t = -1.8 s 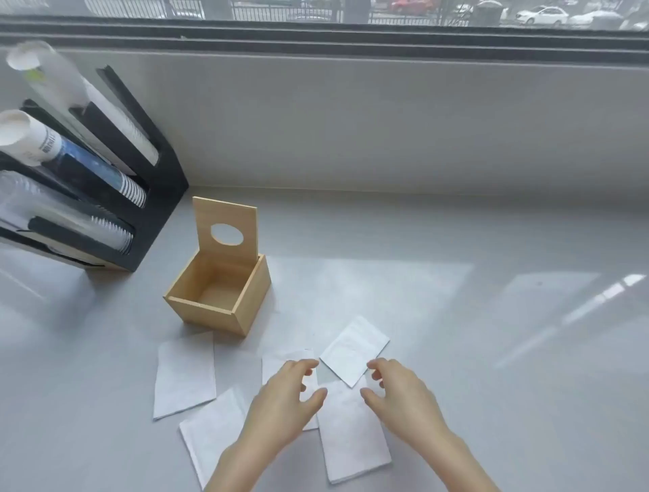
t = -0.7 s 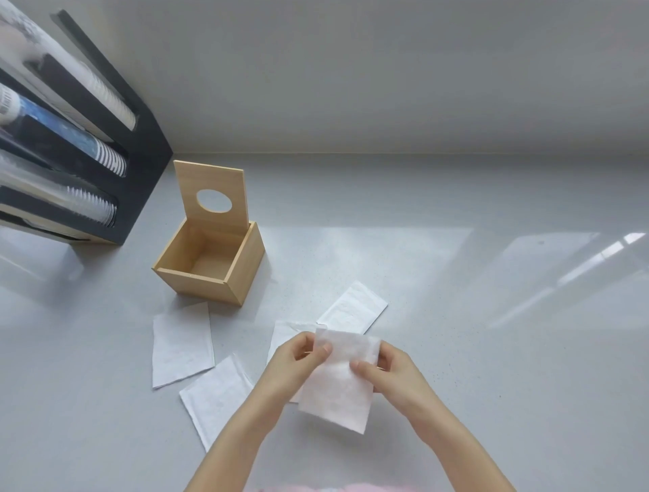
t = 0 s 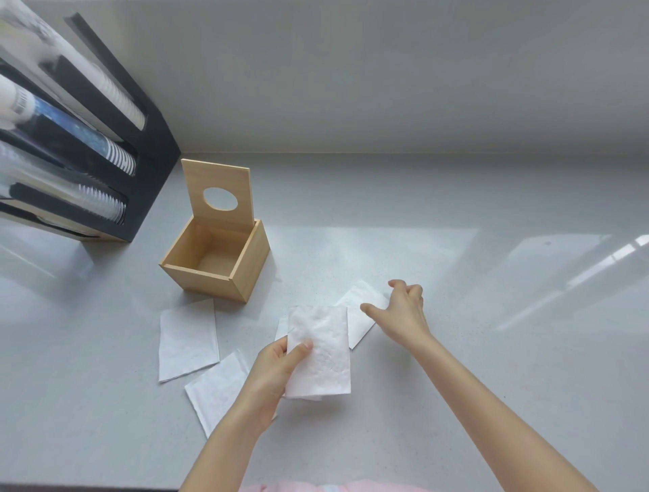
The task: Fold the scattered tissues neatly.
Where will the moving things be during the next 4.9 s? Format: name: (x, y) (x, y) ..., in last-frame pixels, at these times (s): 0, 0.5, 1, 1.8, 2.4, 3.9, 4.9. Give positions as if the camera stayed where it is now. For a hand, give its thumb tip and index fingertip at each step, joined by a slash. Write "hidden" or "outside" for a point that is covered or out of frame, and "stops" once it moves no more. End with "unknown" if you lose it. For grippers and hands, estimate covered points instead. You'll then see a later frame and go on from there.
white tissue: (359, 311) (359, 311) (364, 310) (242, 364) (212, 354) hidden hidden
white tissue: (284, 335) (284, 335) (284, 335) (284, 335) (284, 335) (214, 364) (162, 366)
left hand: (311, 341)/(322, 341) (302, 338)/(314, 339) (296, 333)/(313, 332) (254, 354)/(269, 345) (230, 348)/(243, 339) (220, 344)/(243, 341) (177, 358)/(191, 348)
right hand: (365, 303)/(390, 281) (366, 316)/(375, 308) (375, 299)/(385, 286) (276, 349)/(278, 346) (306, 348)/(332, 327) (244, 338)/(237, 341) (232, 349)/(243, 346)

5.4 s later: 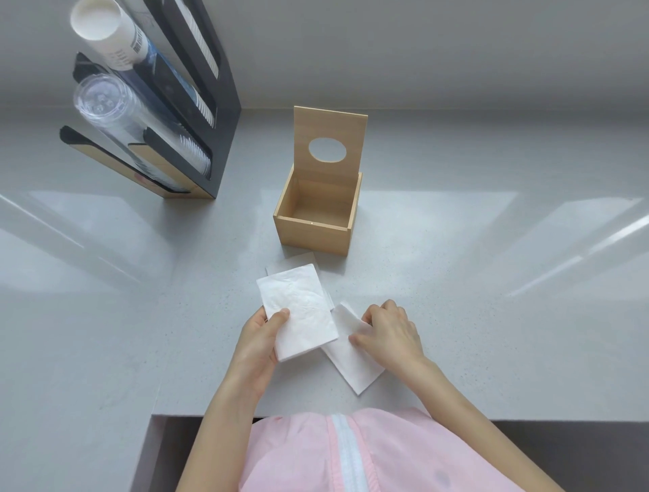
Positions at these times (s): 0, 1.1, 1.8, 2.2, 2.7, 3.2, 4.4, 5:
white tissue: (352, 348) (321, 306) (305, 309) (270, 301) (264, 299) (264, 304) hidden hidden
white tissue: (296, 264) (296, 264) (296, 264) (296, 264) (301, 283) (311, 284) (293, 302) (292, 281)
left hand: (290, 309)/(301, 298) (303, 298)/(325, 294) (293, 306)/(308, 298) (262, 298)/(272, 289) (257, 295)/(266, 287) (258, 300)/(269, 291) (279, 290)/(302, 287) (284, 283)/(294, 269)
right hand: (357, 329)/(363, 322) (325, 295)/(327, 296) (312, 289)/(311, 293) (311, 282)/(328, 271) (315, 288)/(322, 276) (331, 283)/(329, 272) (314, 300)/(314, 299) (313, 298)/(310, 299)

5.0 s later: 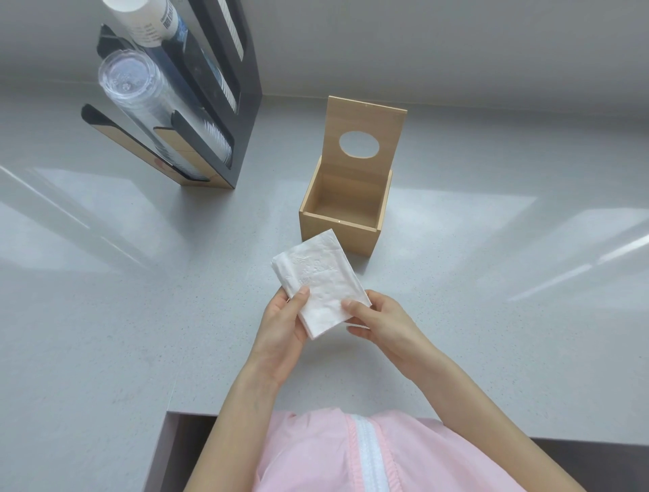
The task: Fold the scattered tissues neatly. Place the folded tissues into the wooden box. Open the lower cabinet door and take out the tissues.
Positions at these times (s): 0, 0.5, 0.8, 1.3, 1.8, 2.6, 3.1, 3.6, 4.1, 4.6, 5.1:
white tissue: (321, 283) (347, 286) (351, 267) (355, 192) (352, 196) (356, 209) (354, 205) (355, 211) (355, 211) (355, 211) hidden
left hand: (311, 284)/(322, 270) (313, 263)/(322, 264) (318, 249)/(322, 255) (323, 176)/(319, 180) (318, 179)/(317, 179) (332, 198)/(328, 189) (347, 204)/(331, 221) (350, 213)/(348, 212) (354, 307)/(338, 274) (384, 462)/(347, 403) outside/(361, 478)
right hand: (340, 301)/(335, 301) (374, 284)/(375, 281) (386, 258)/(390, 254) (391, 182)/(390, 183) (388, 186)/(382, 188) (392, 197)/(387, 203) (367, 207)/(368, 213) (372, 221)/(366, 204) (408, 316)/(407, 266) (459, 467)/(455, 397) outside/(448, 461)

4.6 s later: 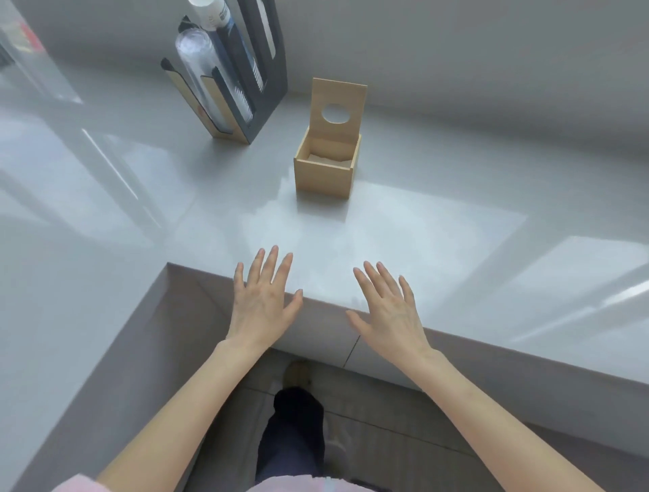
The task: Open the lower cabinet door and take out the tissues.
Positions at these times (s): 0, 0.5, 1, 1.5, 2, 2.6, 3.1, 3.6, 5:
white cabinet door: (299, 327) (299, 327) (299, 327) (283, 318) (267, 344) (193, 392) (140, 412) (147, 404) (169, 342)
left hand: (298, 291)/(285, 261) (302, 353)/(288, 325) (319, 347)/(314, 324) (322, 345)/(317, 316) (317, 358)/(315, 337) (240, 436)/(247, 427) (137, 468)/(159, 454) (141, 456)/(155, 441) (269, 327)/(264, 304)
right hand: (348, 303)/(356, 261) (342, 356)/(346, 310) (351, 367)/(352, 331) (361, 357)/(359, 323) (349, 385)/(340, 353) (256, 475)/(247, 436) outside/(137, 462) outside/(134, 460) (283, 332)/(294, 307)

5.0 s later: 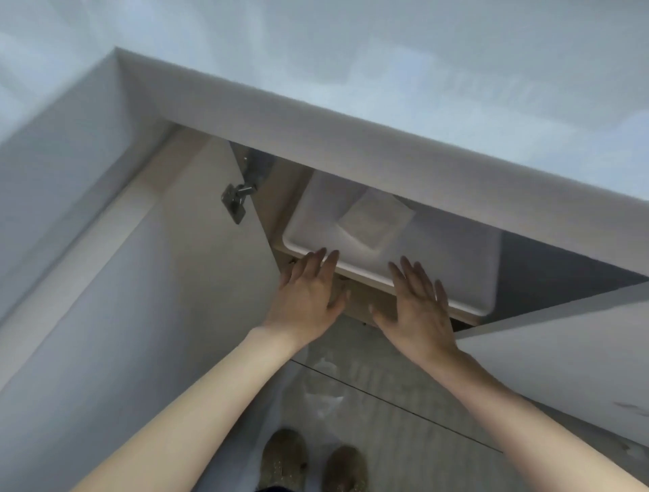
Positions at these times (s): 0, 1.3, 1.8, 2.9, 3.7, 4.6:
stack of white tissues: (375, 219) (377, 226) (348, 293) (297, 290) (295, 299) (278, 354)
white tissue: hidden hidden hidden (360, 254) (373, 261) (292, 352)
left hand: (348, 284)/(337, 239) (364, 229)/(362, 230) (344, 285)/(351, 279) (298, 273)/(304, 278) (297, 288)/(299, 286) (292, 329)/(303, 316)
right hand: (370, 296)/(391, 252) (377, 233)/(376, 234) (368, 299)/(366, 283) (356, 254)/(354, 271) (384, 277)/(377, 264) (306, 358)/(319, 315)

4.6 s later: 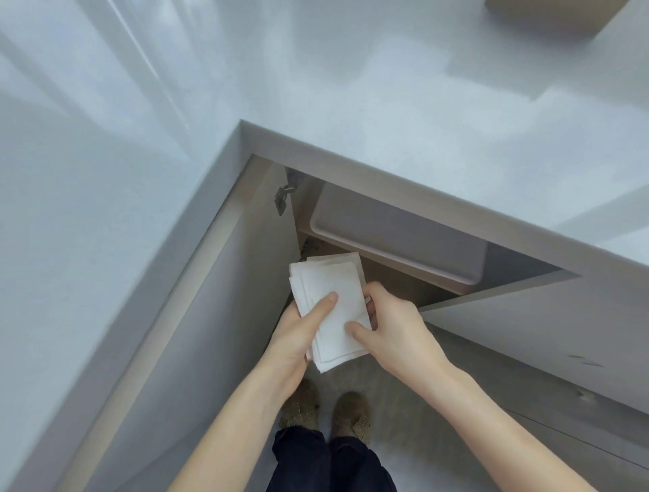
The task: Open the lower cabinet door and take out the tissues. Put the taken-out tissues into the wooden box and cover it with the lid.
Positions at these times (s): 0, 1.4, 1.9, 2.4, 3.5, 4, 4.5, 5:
stack of white tissues: (331, 310) outside outside outside outside outside outside outside
left hand: (339, 295)/(338, 287) outside outside outside outside outside outside outside
right hand: (345, 314)/(351, 286) outside outside outside outside outside outside outside

